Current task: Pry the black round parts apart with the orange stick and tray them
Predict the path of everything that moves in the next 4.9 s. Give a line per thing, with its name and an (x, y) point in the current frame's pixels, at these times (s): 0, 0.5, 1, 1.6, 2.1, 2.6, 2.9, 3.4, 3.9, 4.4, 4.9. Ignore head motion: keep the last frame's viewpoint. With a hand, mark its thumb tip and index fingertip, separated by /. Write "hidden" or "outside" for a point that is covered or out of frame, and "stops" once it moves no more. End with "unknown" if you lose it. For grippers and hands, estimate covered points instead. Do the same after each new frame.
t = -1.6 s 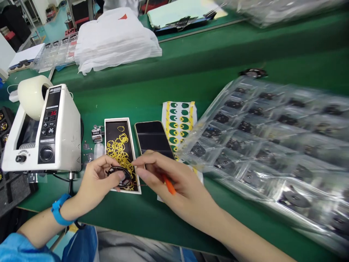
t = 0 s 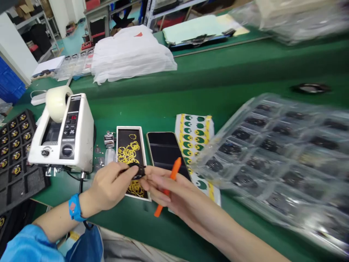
black round part: (136, 171) (138, 180) (139, 191) (141, 183) (140, 184) (138, 182) (141, 179) (134, 189) (138, 193) (129, 170) (133, 176)
orange pry stick: (168, 187) (173, 194) (178, 201) (171, 184) (168, 186) (164, 184) (168, 181) (161, 192) (161, 190) (182, 183) (168, 181)
left hand: (127, 175)/(141, 170) (54, 179)/(73, 179) (62, 176)/(64, 191) (137, 179)/(128, 195) (136, 181)/(125, 195) (134, 179)/(125, 190) (120, 162)/(119, 167) (156, 204)/(155, 192) (157, 217)/(157, 182) (145, 175)/(134, 188) (145, 180)/(136, 199)

